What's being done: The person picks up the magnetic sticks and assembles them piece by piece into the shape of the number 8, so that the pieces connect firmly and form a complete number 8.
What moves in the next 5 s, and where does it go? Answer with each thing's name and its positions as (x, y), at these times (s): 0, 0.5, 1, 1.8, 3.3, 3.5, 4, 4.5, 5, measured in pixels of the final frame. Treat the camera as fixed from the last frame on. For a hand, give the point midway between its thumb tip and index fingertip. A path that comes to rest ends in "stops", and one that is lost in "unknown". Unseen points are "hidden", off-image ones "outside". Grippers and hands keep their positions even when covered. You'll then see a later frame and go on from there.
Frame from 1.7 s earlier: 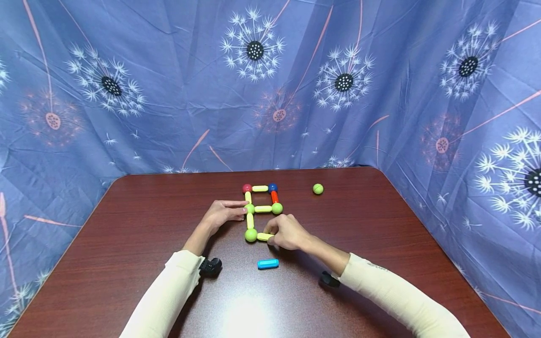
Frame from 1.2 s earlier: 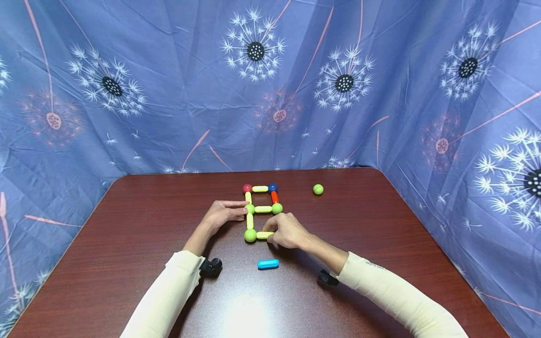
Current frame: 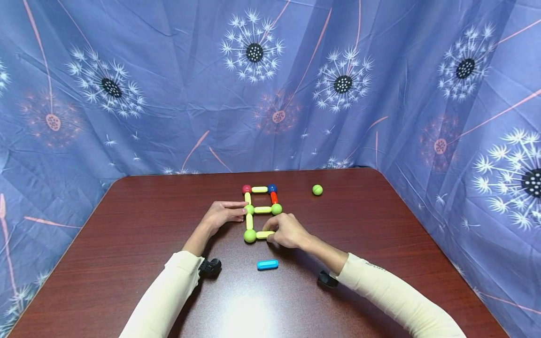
left hand: (247, 208) (246, 206) (243, 205) (250, 230) stops
right hand: (265, 239) (264, 235) (264, 233) (264, 233) (292, 198) (303, 192) (320, 187) stops

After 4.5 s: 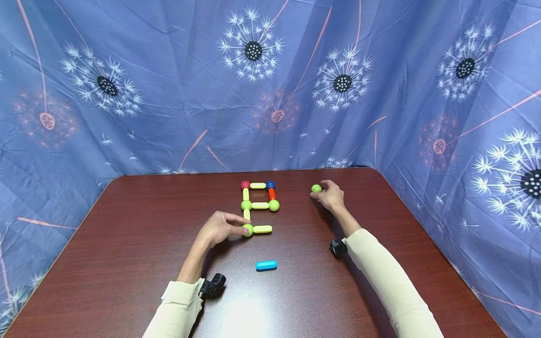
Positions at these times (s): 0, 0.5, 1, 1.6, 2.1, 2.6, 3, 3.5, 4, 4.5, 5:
green magnetic ball: (316, 189) (316, 189) (316, 190) (313, 192) (297, 202) (284, 218) (281, 224) (278, 228) stops
right hand: (318, 188) (316, 189) (316, 190) (312, 193) (295, 203) (282, 221) (278, 229) (276, 232) (275, 233) (275, 224) (271, 231)

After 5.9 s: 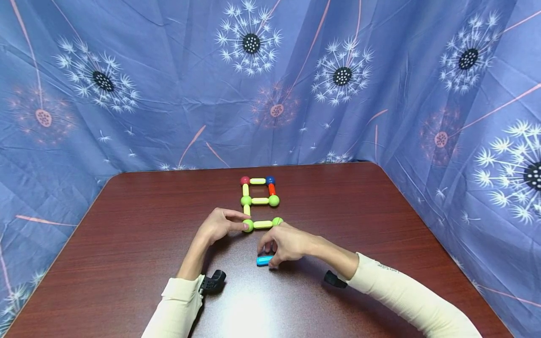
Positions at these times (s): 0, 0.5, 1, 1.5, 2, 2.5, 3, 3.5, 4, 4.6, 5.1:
light blue magnetic stick: (265, 260) (266, 260) (265, 259) (266, 237) (270, 220) (273, 208) (275, 203) (276, 205) stops
right hand: (264, 264) (265, 267) (264, 264) (265, 242) (268, 223) (270, 211) (273, 205) stops

